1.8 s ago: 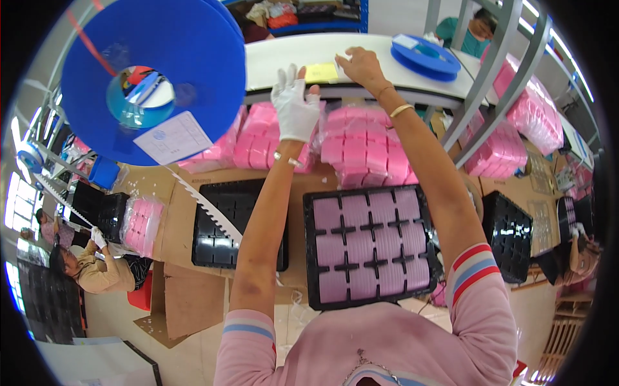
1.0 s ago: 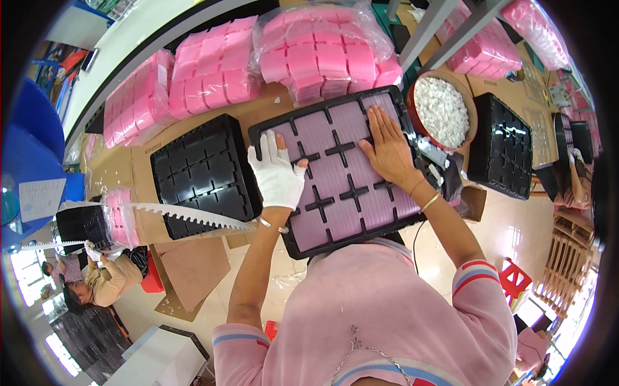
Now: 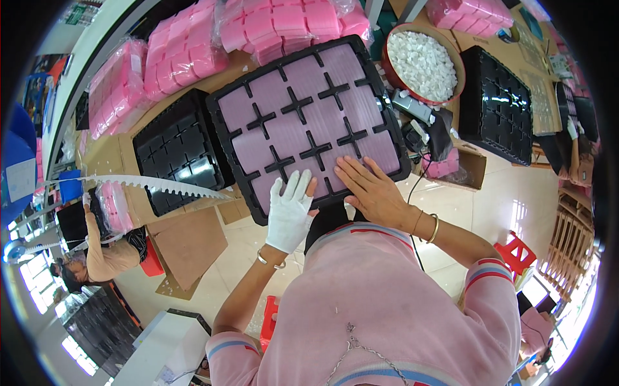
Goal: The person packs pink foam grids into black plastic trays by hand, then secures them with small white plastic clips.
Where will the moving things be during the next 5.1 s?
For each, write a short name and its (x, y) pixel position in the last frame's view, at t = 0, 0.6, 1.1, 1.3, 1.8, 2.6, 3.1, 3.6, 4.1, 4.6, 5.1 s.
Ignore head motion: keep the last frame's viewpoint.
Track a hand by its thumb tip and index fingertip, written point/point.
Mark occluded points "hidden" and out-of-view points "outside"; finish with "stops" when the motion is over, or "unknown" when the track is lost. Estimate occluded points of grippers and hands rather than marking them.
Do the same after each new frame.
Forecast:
black plastic tray with pink foam grid: (306, 128) (306, 128) (306, 128) (308, 129) (172, 230) (176, 164) (184, 151) (180, 155) stops
long white notched strip: (155, 184) (155, 184) (155, 184) (155, 184) (155, 184) (155, 184) (155, 184) (127, 171) (132, 182) (131, 182) (139, 198)
small white clip: hidden hidden hidden hidden hidden hidden hidden hidden hidden (236, 175) (242, 107)
left hand: (316, 212)/(313, 179) (286, 220)/(265, 190) (292, 216)/(274, 189) (305, 209)/(283, 180) (177, 296)/(178, 298) (197, 195)/(199, 200) (230, 182)/(238, 191) (248, 206)/(247, 198) (232, 190)/(234, 185) (236, 187)/(236, 180) (262, 220)/(264, 225)
right hand: (349, 199)/(340, 168) (376, 189)/(381, 152) (390, 185)/(384, 154) (395, 188)/(388, 168) (343, 228)/(323, 207) (199, 148)/(190, 127) (216, 120)/(206, 105) (194, 186)/(205, 190) (217, 166)/(219, 162) (241, 169)/(242, 162) (241, 101)/(243, 99)

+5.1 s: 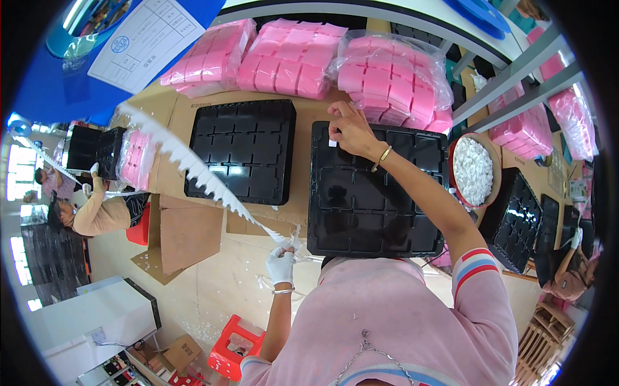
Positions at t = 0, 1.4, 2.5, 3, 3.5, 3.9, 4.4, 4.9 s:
long white notched strip: (198, 171) (227, 152) (317, 195) (316, 197) (170, 265) (300, 200) (316, 160) (317, 195)
small white clip: (333, 143) (330, 216) hidden hidden hidden hidden hidden hidden
small white clip: hidden hidden (357, 229) (360, 234) (432, 156) (424, 149) hidden hidden
left hand: (291, 247)/(291, 252) (317, 228)/(314, 224) (339, 225)/(340, 228) (334, 225)/(332, 224) (284, 285)/(283, 285) (324, 281)/(320, 279) (339, 252)/(333, 246) (340, 247)/(336, 242)
right hand: (334, 137)/(337, 137) (336, 209)/(336, 207) (362, 227)/(363, 223) (369, 232)/(370, 226) (437, 152)/(437, 149) (428, 143)/(429, 140) (424, 155)/(425, 150) (478, 173)/(478, 161)

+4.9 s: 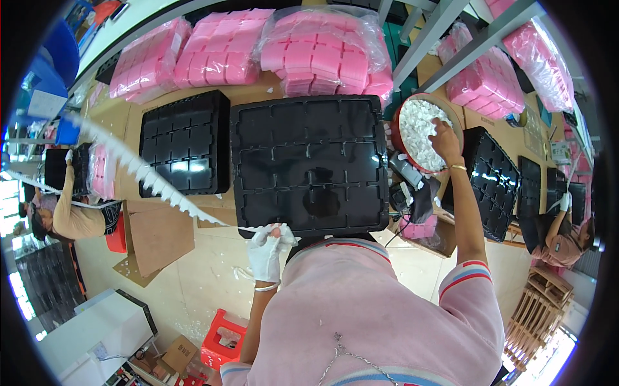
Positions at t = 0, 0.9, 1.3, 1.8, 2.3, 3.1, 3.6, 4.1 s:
long white notched strip: (153, 180) (177, 166) (134, 222) (189, 185) (166, 187) (188, 166) (200, 159) (214, 187)
small white clip: hidden (311, 224) (372, 214) (368, 209) (367, 209) hidden hidden hidden
small white clip: hidden hidden hidden hidden hidden hidden (290, 236) (267, 223)
left hand: (275, 228)/(274, 223) (282, 229)/(284, 228) (265, 254)/(264, 254) (277, 251)/(272, 243) (285, 232)/(281, 225) (284, 232)/(282, 230) (290, 235)/(289, 231) (256, 246)/(258, 248)
right hand: (434, 135)/(433, 123) (322, 225)/(323, 220) (380, 212)/(379, 209) (375, 205)/(375, 201) (373, 206)/(373, 203) (437, 152)/(436, 144) (297, 236)/(298, 231) (273, 220)/(273, 217)

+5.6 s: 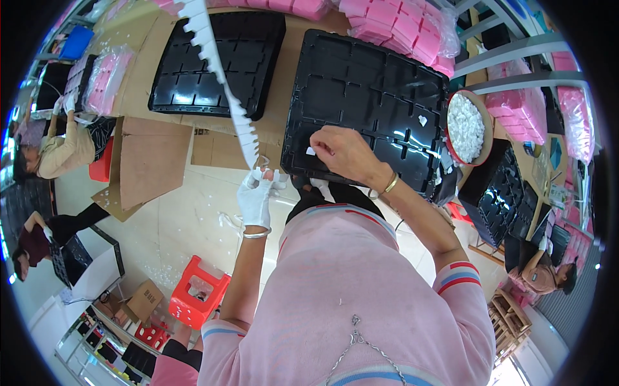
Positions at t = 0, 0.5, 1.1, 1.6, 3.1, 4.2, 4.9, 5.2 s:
pink foam grid: hidden hidden hidden (385, 28) (375, 102) (372, 110) stops
long white notched strip: (230, 96) (168, 81) (189, 48) (196, 40) stops
small white clip: (310, 151) (418, 129) hidden hidden hidden hidden hidden hidden
left hand: (271, 170)/(269, 168) (254, 163)/(252, 162) (253, 119)/(252, 115) (326, 10)/(323, 4) (300, 141)/(299, 124) (301, 153)/(300, 136) (347, 84)/(336, 53) (345, 80)/(328, 49)
right hand: (319, 147)/(318, 145) (426, 128)/(429, 128) (474, 127)/(473, 119) (424, 52)/(428, 43) (426, 166)/(429, 160) (427, 172)/(428, 166) (399, 103)/(414, 84) (399, 91)/(417, 71)

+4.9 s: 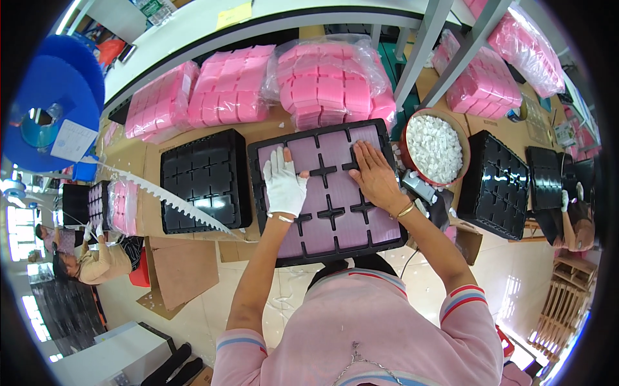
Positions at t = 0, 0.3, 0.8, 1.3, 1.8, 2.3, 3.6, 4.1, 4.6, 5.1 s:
left hand: (305, 173)/(284, 151) (303, 170)/(278, 150) (295, 178)/(271, 159) (309, 176)/(292, 151) (371, 160)/(368, 137) (323, 162)/(309, 137) (325, 223)/(322, 192) (319, 244)/(323, 213) (305, 263)/(311, 237) (295, 264)/(293, 243)
right hand: (352, 171)/(358, 146) (346, 160)/(355, 133) (363, 160)/(371, 135) (372, 153)/(376, 136) (382, 147)/(385, 138) (376, 149)/(375, 130) (353, 211)/(344, 189) (355, 236)/(342, 215) (364, 248)/(376, 220) (372, 254)/(383, 229)

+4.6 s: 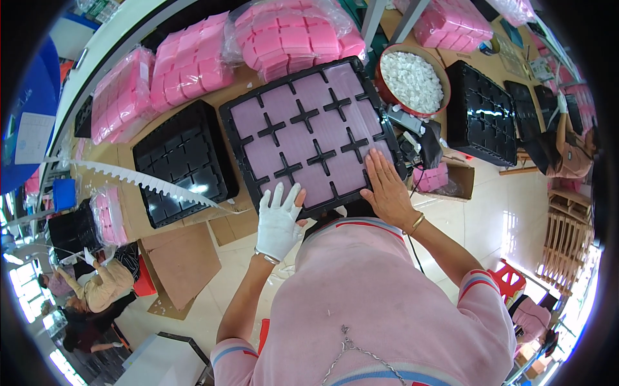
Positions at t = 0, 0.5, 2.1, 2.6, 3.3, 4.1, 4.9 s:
black plastic tray: (312, 137) (312, 137) (298, 156) (103, 260) (174, 175) stops
long white notched strip: (145, 179) (145, 179) (145, 179) (145, 179) (145, 179) (132, 165) (135, 209)
left hand: (304, 220)/(304, 189) (294, 222)/(287, 200) (283, 218)/(277, 198) (167, 305)/(163, 302) (202, 196)/(214, 202) (212, 199)/(212, 192) (252, 193)/(257, 195)
right hand: (362, 189)/(369, 157) (372, 194)/(377, 165) (399, 194)/(395, 182) (304, 132)/(279, 114) (217, 159)/(205, 137) (218, 200)/(213, 200) (271, 186)/(269, 184)

